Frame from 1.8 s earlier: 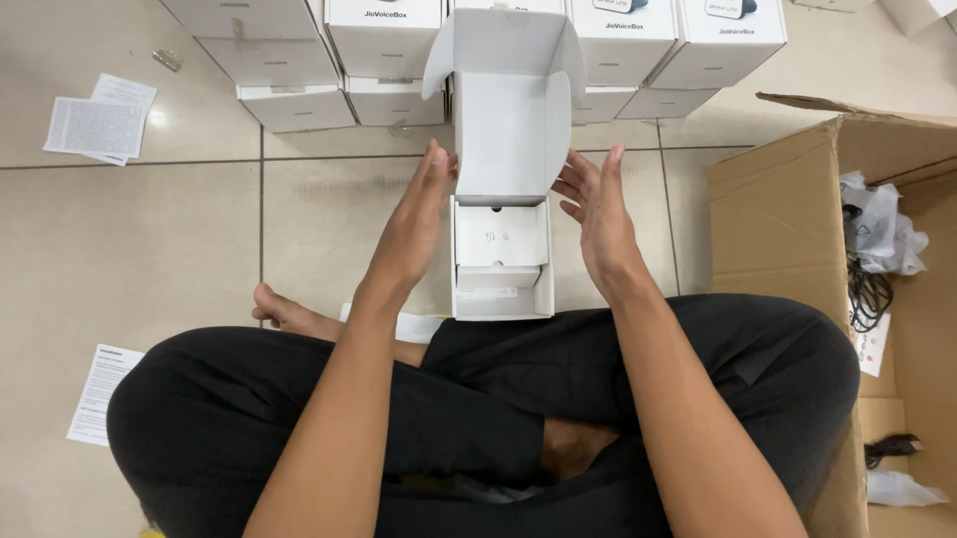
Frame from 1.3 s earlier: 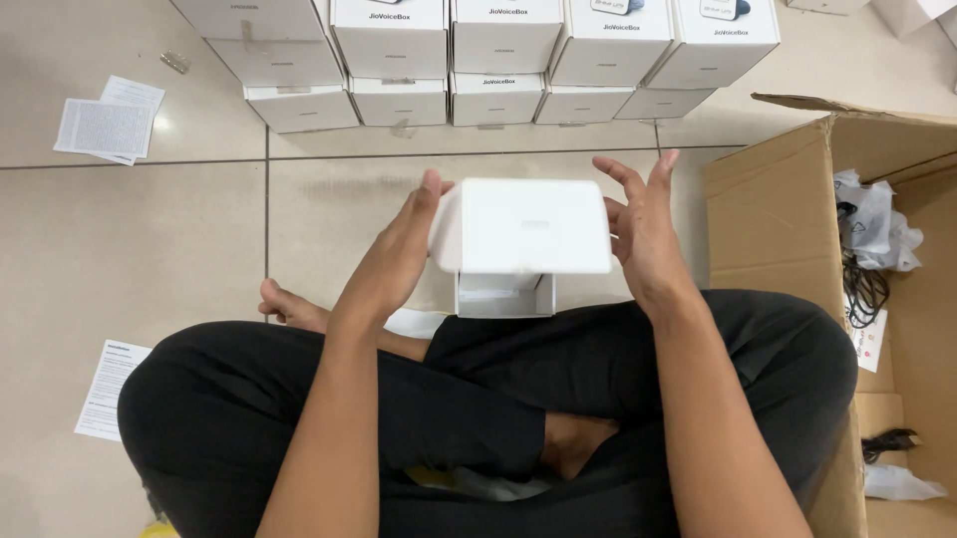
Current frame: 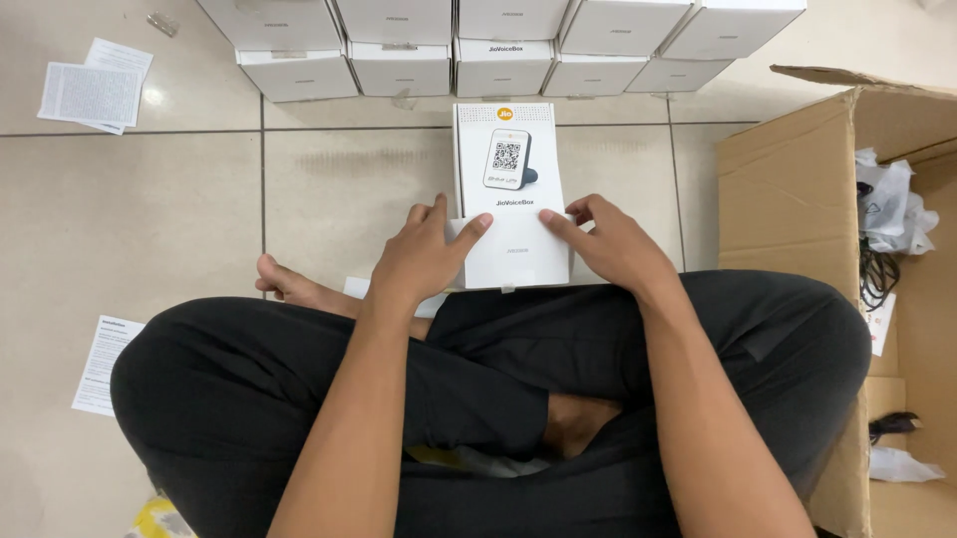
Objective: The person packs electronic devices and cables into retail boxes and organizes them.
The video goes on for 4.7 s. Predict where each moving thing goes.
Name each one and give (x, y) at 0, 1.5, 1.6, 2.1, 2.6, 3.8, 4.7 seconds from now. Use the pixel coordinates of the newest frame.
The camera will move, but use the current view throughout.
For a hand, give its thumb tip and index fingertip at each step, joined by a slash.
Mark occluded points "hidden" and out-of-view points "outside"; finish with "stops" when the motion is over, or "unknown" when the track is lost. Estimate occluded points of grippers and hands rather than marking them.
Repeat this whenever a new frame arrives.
white JioVoiceBox retail box: (508, 194) (507, 193) (505, 192) (509, 179) (527, 197) (540, 178) outside
left hand: (490, 217)/(435, 199) (482, 227)/(446, 210) (481, 227)/(444, 213) (475, 215)/(453, 207) (482, 209)/(457, 213) (491, 216)/(454, 178) (473, 186)/(427, 147)
right hand: (545, 213)/(577, 211) (531, 228)/(543, 241) (529, 227)/(542, 245) (539, 223)/(554, 217) (609, 194)/(578, 201) (605, 194)/(601, 184) outside

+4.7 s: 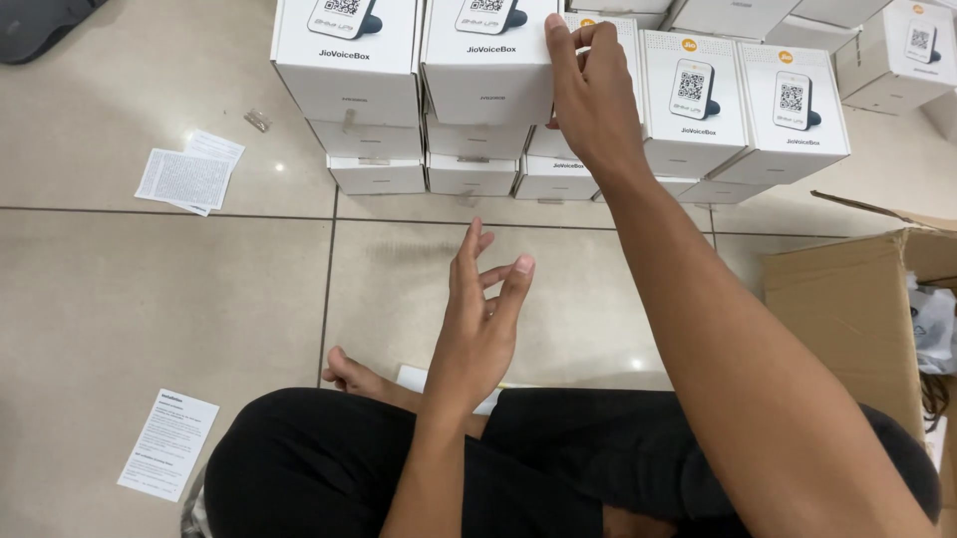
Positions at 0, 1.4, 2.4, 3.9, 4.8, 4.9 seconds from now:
white JioVoiceBox retail box: (487, 52) (507, 43) stops
white JioVoiceBox retail box: hidden hidden outside outside outside (633, 492)
left hand: (526, 260)/(474, 224) (531, 273)/(517, 249) (250, 478)/(181, 411) outside (461, 496)/(449, 391) (542, 406)/(512, 340)
right hand: (551, 23)/(563, 52) (613, 271)/(609, 264) (390, 382)/(388, 293) outside (710, 419)/(654, 344) (734, 382)/(687, 329)

